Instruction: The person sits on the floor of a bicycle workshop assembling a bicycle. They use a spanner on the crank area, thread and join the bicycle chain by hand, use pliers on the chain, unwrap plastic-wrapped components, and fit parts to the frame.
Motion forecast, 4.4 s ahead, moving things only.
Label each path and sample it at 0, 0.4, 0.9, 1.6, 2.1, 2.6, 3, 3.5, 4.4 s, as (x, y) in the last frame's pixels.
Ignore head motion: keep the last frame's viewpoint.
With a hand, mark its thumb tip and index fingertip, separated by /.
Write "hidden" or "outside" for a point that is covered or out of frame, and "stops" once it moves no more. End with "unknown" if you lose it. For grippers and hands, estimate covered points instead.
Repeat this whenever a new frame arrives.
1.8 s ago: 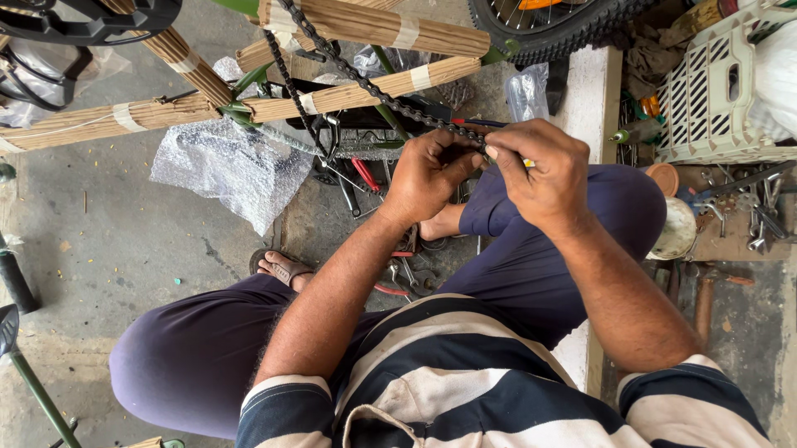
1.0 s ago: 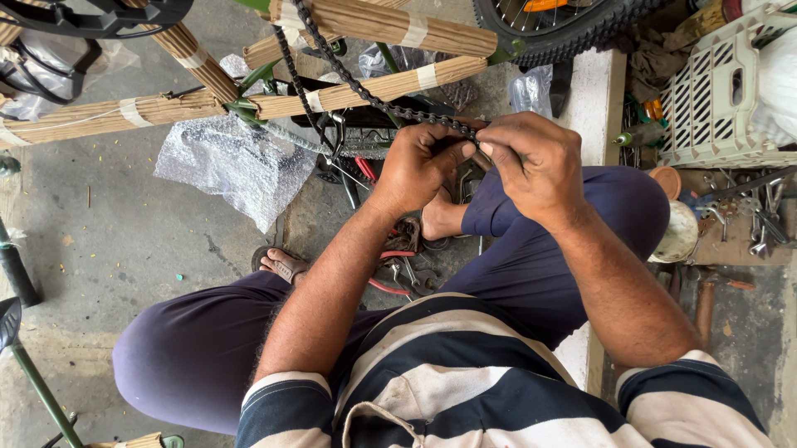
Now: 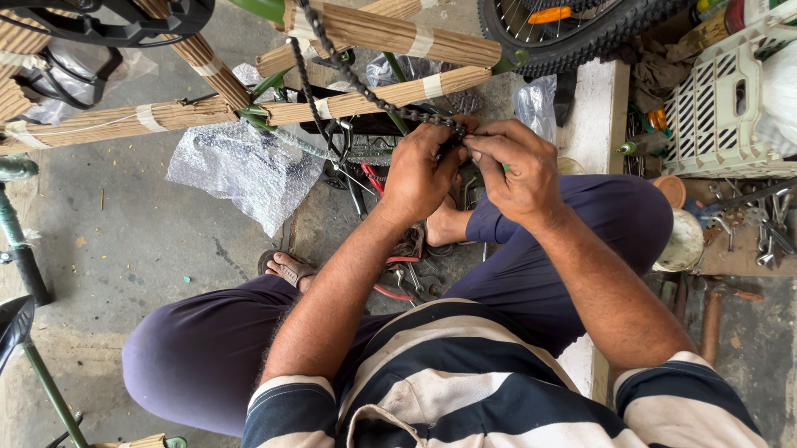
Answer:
bicycle chain: (377, 102) (371, 101) (474, 137) (374, 102) (378, 91) (382, 98) stops
red-handled combination pliers: (398, 281) (398, 281) (401, 287) (448, 247) (491, 211) (469, 228) (467, 219) (467, 222) (466, 226)
left hand: (462, 152)/(460, 136) (469, 153)/(465, 137) (467, 158)/(459, 140) (444, 169)/(438, 154) (434, 156)/(433, 138) (428, 157)/(430, 140) (429, 159)/(434, 140) stops
right hand: (480, 146)/(471, 139) (481, 147)/(475, 133) (421, 243)/(418, 227) (369, 277)/(367, 266) (496, 252)/(482, 222) (485, 258)/(452, 228) (487, 239)/(453, 226) (485, 240)/(466, 240) (475, 241)/(453, 235)

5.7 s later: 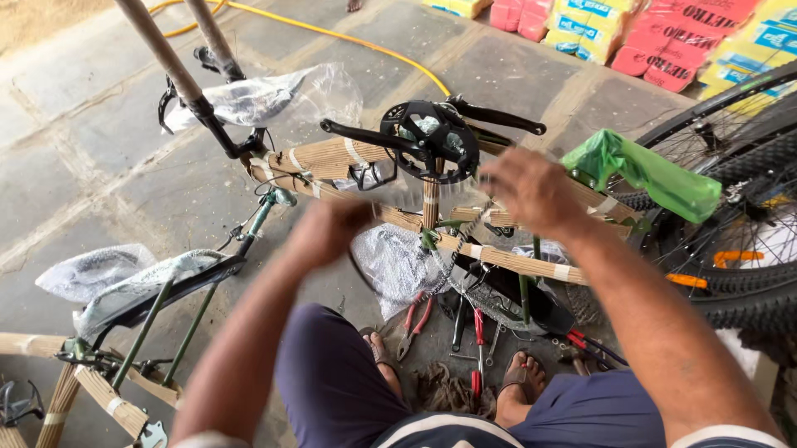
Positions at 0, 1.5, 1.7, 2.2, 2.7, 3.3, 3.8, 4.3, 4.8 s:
bicycle chain: (430, 203) (392, 105) (386, 106) (430, 109) (478, 137) (546, 186) (538, 211) (491, 185) (515, 219)
left hand: (375, 217)/(380, 206) (357, 91)/(359, 85) (344, 97)/(346, 85) (385, 113)/(390, 102) (385, 129)/(394, 120) (400, 138)/(387, 122) (358, 179)/(374, 175) (370, 194)/(383, 182) (367, 195)/(381, 190)
right hand: (479, 187)/(484, 172) (467, 140)/(473, 125) (458, 140)/(464, 124) (498, 131)/(504, 116) (541, 181)/(541, 166) (676, 290)/(679, 283) (653, 289)/(665, 285) (632, 250)/(663, 253) (638, 324)/(642, 310)

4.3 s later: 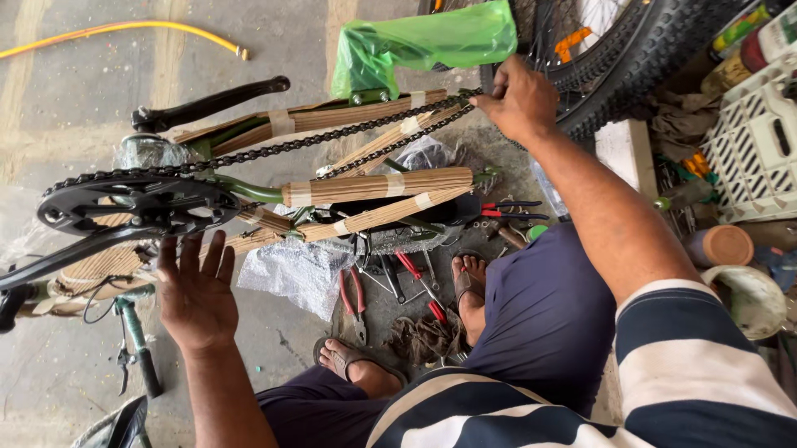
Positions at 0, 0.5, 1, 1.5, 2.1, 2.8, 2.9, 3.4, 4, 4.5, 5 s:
bicycle chain: (293, 146) (332, 180) hidden hidden (362, 185) stops
white string: hidden hidden hidden hidden hidden hidden hidden hidden hidden (530, 375) (491, 355)
left hand: (159, 273)/(171, 237) (161, 272)/(179, 245) (180, 275)/(196, 249) (343, 266)/(324, 261) (372, 328)/(376, 315) (389, 374)/(378, 327) (389, 374)/(376, 334) (402, 391)/(386, 366) (384, 364)/(364, 334) (424, 368)/(405, 316) (411, 404)/(410, 395)
right hand: (475, 101)/(501, 85) (516, 179)/(513, 162) (539, 191)/(544, 172) (464, 357)/(461, 351) (378, 333)/(379, 318) (605, 297)/(612, 290) (585, 279)/(590, 274) (485, 265)/(487, 271) (498, 287)/(493, 282) (586, 365)/(580, 351) (451, 372)/(430, 368)

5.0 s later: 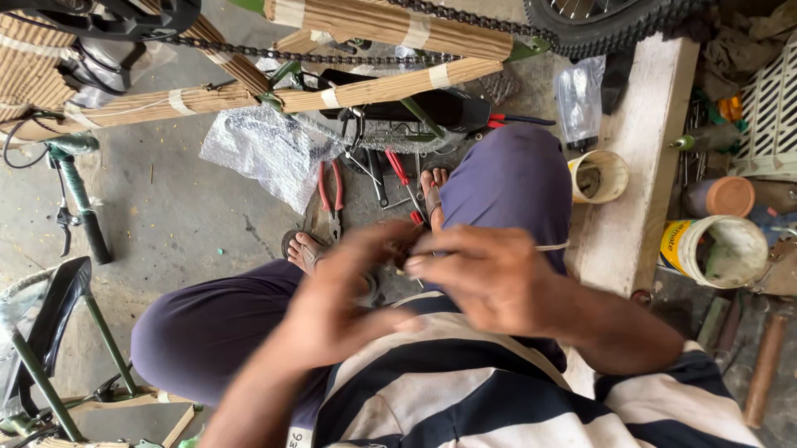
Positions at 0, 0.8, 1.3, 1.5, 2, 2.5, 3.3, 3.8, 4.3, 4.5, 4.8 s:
white string: (498, 250) (358, 231) (221, 246) (235, 271) (257, 221) (359, 177) stops
bicycle part in clear plastic bag: hidden hidden hidden hidden (506, 90) (513, 180) (400, 225) (358, 252) (358, 245) stops
left hand: (388, 294)/(388, 285) outside/(19, 294) (21, 294)/(36, 310) (41, 288)/(28, 288) (117, 243)/(122, 230) (500, 251)/(454, 151) (381, 244)/(382, 210) (347, 256)/(352, 234) (351, 251)/(353, 229) (354, 251)/(352, 229) (354, 244)/(357, 224)
right hand: (438, 268)/(417, 259) (634, 149)/(629, 139) (463, 70)/(462, 46) (435, 43)/(435, 17) (505, 68)/(530, 44) (511, 180)/(516, 149) (416, 292)/(443, 206) (626, 188)/(644, 180) (629, 196)/(642, 194) (655, 184)/(663, 182) (658, 206)/(675, 202)

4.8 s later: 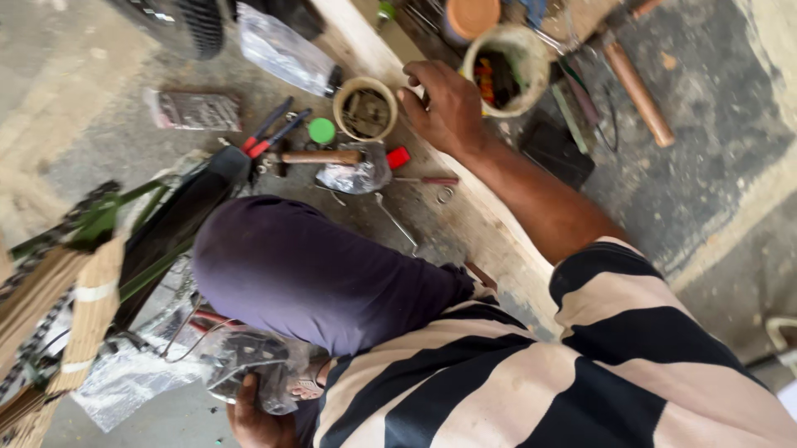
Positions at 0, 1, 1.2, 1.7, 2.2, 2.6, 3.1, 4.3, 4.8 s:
bicycle part in clear plastic bag: (255, 367) (266, 381) (267, 375) (268, 373) (243, 393) (207, 422) (165, 415) (200, 433) outside
left hand: (249, 381)/(241, 354) (260, 394)/(254, 375) (264, 389)/(258, 369) (268, 383)/(254, 368) (245, 398)/(232, 383) (209, 431)/(197, 416) (163, 430)/(160, 411) (201, 443)/(181, 435) outside
right hand: (408, 93)/(414, 75) (420, 12)/(425, 8) (422, 10)/(426, 7) (428, 18)/outside (418, 5)/outside (433, 8)/outside (454, 21)/outside (299, 313)/(282, 308) (285, 372)/(255, 388)

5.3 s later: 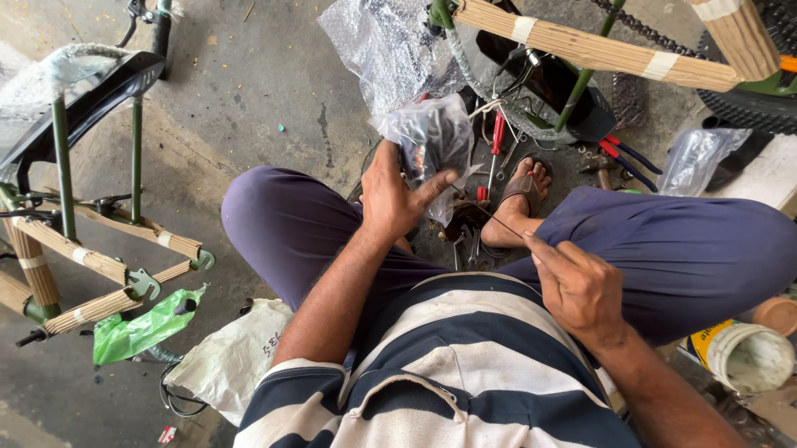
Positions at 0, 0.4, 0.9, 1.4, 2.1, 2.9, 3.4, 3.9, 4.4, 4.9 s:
white string: (483, 109) (483, 109) (483, 109) (483, 109) (483, 109) (483, 109) (483, 109) (466, 116) (444, 142) (484, 109)
bicycle part in clear plastic bag: (430, 147) (435, 152) (501, 193) (517, 199) (507, 208) (504, 213) (505, 218) (499, 220) (514, 226) (530, 124)
thin dark metal rod: (501, 221) (504, 200) (506, 220) (498, 186) (460, 169) (458, 176) (452, 180) (445, 181) (529, 243) (589, 139)
left hand: (456, 176)/(410, 127) (457, 182)/(412, 153) (475, 235)/(467, 189) (400, 140)/(402, 107) (389, 129)/(400, 107) (409, 172)/(461, 140) (395, 166)/(446, 110) (383, 167)/(465, 119) (400, 141)/(463, 145) (456, 112)/(472, 103)
right hand: (537, 254)/(529, 230) (573, 248)/(561, 224) (522, 244)/(514, 227) (528, 239)/(514, 236) (526, 237)/(507, 231) (537, 237)/(519, 236) (537, 242)/(518, 243) (529, 243)/(511, 243) (559, 251)/(534, 253) (657, 171)/(648, 162)

